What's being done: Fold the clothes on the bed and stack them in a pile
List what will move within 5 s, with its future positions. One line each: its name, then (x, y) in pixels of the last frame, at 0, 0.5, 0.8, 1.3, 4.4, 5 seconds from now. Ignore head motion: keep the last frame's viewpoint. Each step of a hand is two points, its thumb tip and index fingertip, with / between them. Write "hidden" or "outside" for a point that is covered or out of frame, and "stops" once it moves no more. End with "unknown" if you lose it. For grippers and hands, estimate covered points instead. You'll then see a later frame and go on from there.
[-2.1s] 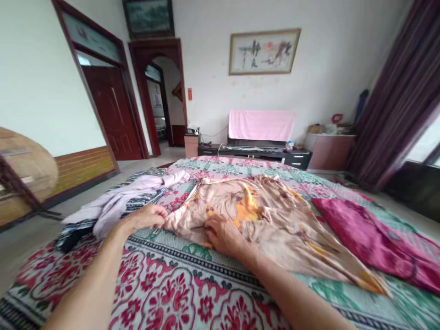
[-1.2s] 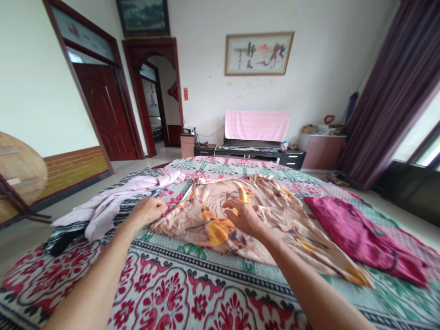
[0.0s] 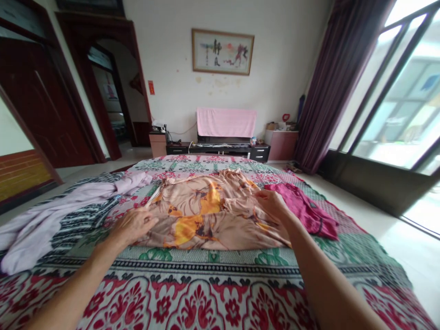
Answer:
left hand: (154, 219)/(152, 220) (154, 224)/(153, 217) (154, 224)/(153, 217) (151, 222)/(151, 214) (144, 185)/(145, 187) (159, 176)/(160, 174)
right hand: (258, 197)/(255, 197) (271, 201)/(269, 205) (265, 207)/(262, 204) (264, 203)/(264, 205) (265, 175)/(260, 172) (251, 167)/(253, 166)

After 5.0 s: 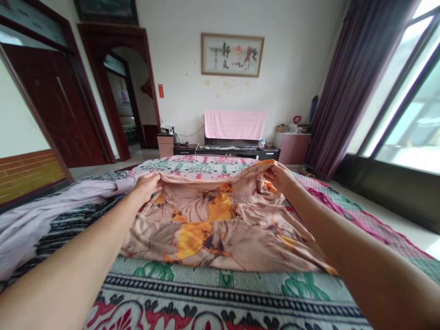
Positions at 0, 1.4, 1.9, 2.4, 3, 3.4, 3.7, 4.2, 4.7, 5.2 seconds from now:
beige garment with orange floral print: (217, 223) hidden (211, 231) (216, 230) (212, 231) stops

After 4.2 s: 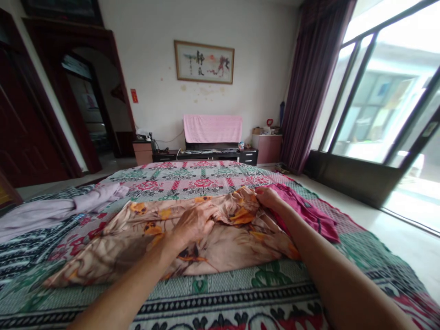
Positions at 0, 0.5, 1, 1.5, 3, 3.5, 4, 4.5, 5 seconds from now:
left hand: (209, 220)/(219, 215) (205, 218)/(211, 222) (205, 220)/(211, 222) (206, 214)/(212, 215) (213, 225)/(216, 222) (197, 213)/(197, 214) (134, 208)/(125, 211) (131, 209)/(129, 211) (147, 224)/(152, 210)
right hand: (257, 197)/(253, 196) (256, 197)/(253, 198) (267, 215)/(258, 216) (259, 191)/(257, 192) (251, 188)/(253, 189) unknown

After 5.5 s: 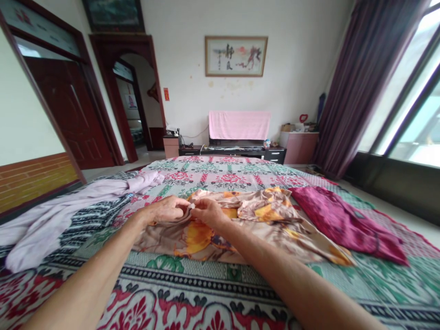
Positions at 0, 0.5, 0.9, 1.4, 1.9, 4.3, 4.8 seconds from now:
beige garment with orange floral print: (230, 227) (231, 227) (231, 227) (232, 227) (226, 226) (216, 225) (217, 226)
left hand: (183, 215)/(190, 218) (186, 214)/(187, 214) (183, 203)/(184, 203) (181, 201)/(185, 200) (158, 185)/(158, 180) unknown
right hand: (189, 210)/(191, 208) (192, 210)/(192, 211) (194, 209)/(193, 207) (199, 210)/(198, 211) (193, 207)/(189, 206) (221, 207)/(218, 205) (272, 210)/(269, 212)

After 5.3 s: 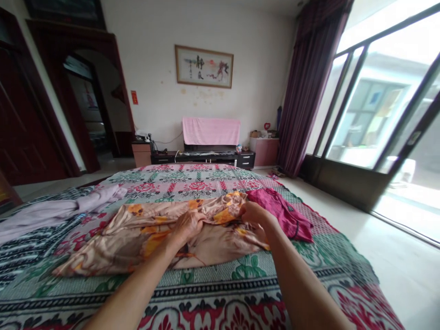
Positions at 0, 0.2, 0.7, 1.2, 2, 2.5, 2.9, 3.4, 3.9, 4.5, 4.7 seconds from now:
left hand: (200, 220)/(206, 222) (200, 208)/(205, 206) (194, 206)/(199, 205) (229, 214)/(226, 202) (217, 201)/(217, 200) (196, 198)/(198, 200) (207, 202)/(211, 196) (209, 209)/(214, 202) (209, 211)/(213, 204) (204, 197)/(206, 196) (203, 197)/(205, 196)
right hand: (245, 218)/(242, 218) (247, 202)/(242, 200) (252, 198)/(246, 195) (237, 198)/(232, 195) (245, 204)/(242, 203) (227, 213)/(220, 213) (218, 190)/(216, 192) (241, 209)/(243, 209) (240, 202)/(237, 202) (235, 203)/(232, 202) (235, 203)/(231, 201)

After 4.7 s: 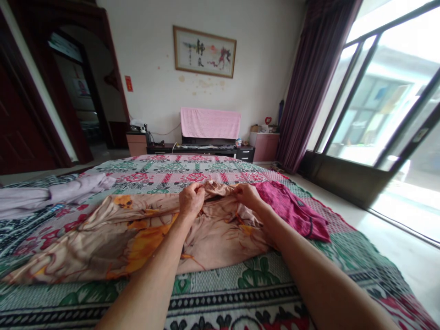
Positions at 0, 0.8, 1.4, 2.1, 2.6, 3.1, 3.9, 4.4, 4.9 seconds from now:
beige garment with orange floral print: (168, 234) (167, 233) (168, 232) (169, 234) (168, 235) (167, 235) (181, 232) stops
left hand: (202, 188)/(204, 188) (203, 199)/(206, 198) (198, 203)/(205, 203) (203, 205)/(207, 204) (212, 210)/(208, 215) (201, 205)/(202, 206) (114, 202)/(112, 200) unknown
right hand: (238, 196)/(234, 194) (223, 186)/(217, 186) (243, 190)/(238, 190) (244, 189)/(244, 193) (262, 205)/(253, 204) (240, 193)/(236, 192) (231, 193)/(236, 196) (232, 188)/(239, 192) (236, 184)/(234, 181)

